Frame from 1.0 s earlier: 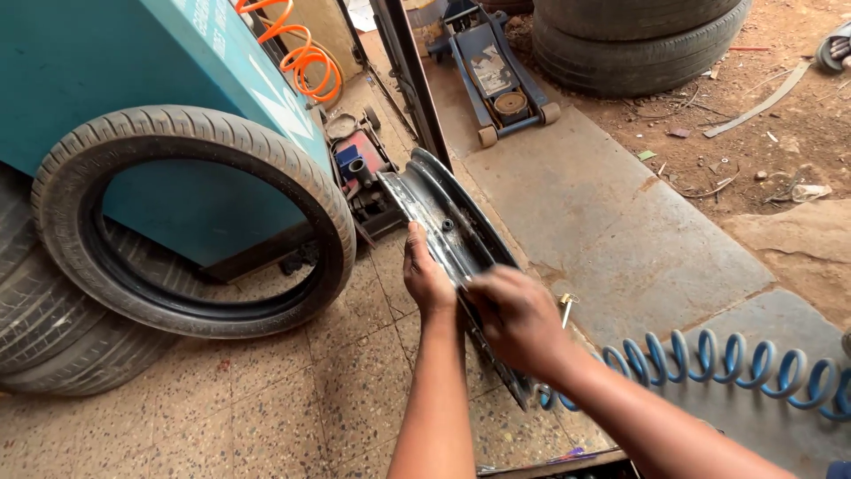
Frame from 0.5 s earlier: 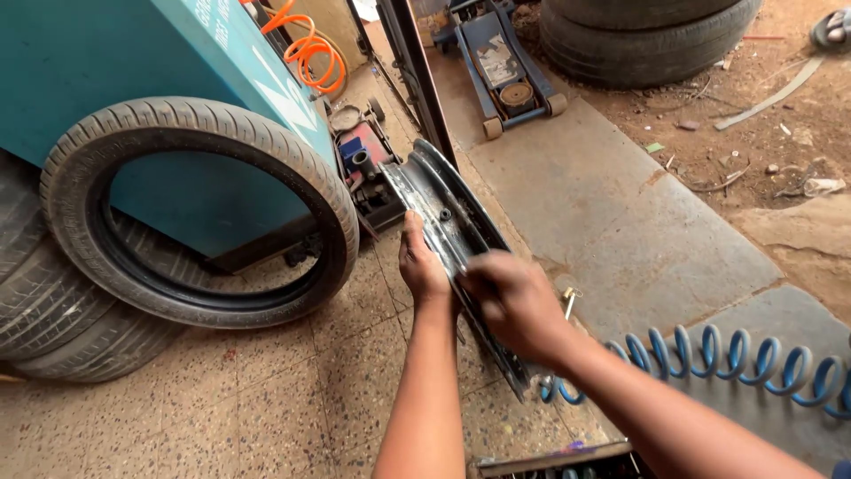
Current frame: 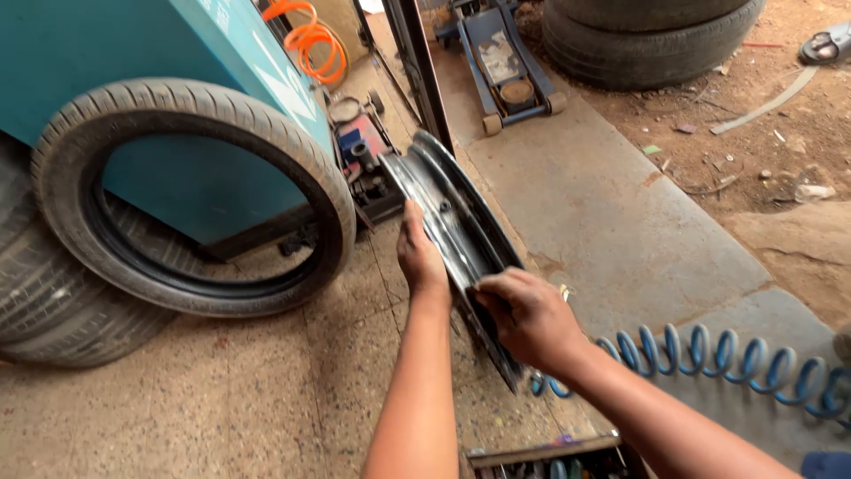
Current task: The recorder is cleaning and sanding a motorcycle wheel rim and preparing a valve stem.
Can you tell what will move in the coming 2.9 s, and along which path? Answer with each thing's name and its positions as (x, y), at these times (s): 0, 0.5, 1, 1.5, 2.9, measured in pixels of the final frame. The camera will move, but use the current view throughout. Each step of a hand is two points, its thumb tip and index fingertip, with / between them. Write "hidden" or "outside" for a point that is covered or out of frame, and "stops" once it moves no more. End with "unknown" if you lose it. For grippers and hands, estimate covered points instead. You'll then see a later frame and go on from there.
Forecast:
motorcycle wheel rim: (456, 249) (487, 262) (494, 278) (492, 289) (469, 232)
small piece of sandpaper: (476, 291) (562, 388) hidden hidden hidden
left hand: (406, 207)/(414, 202) (436, 192)/(413, 207) (443, 220)/(443, 232) (428, 237)/(431, 246) (395, 228)/(445, 208)
right hand: (478, 292)/(475, 285) (558, 398)/(561, 393) (580, 419)/(560, 401) outside (839, 477)/(804, 441)

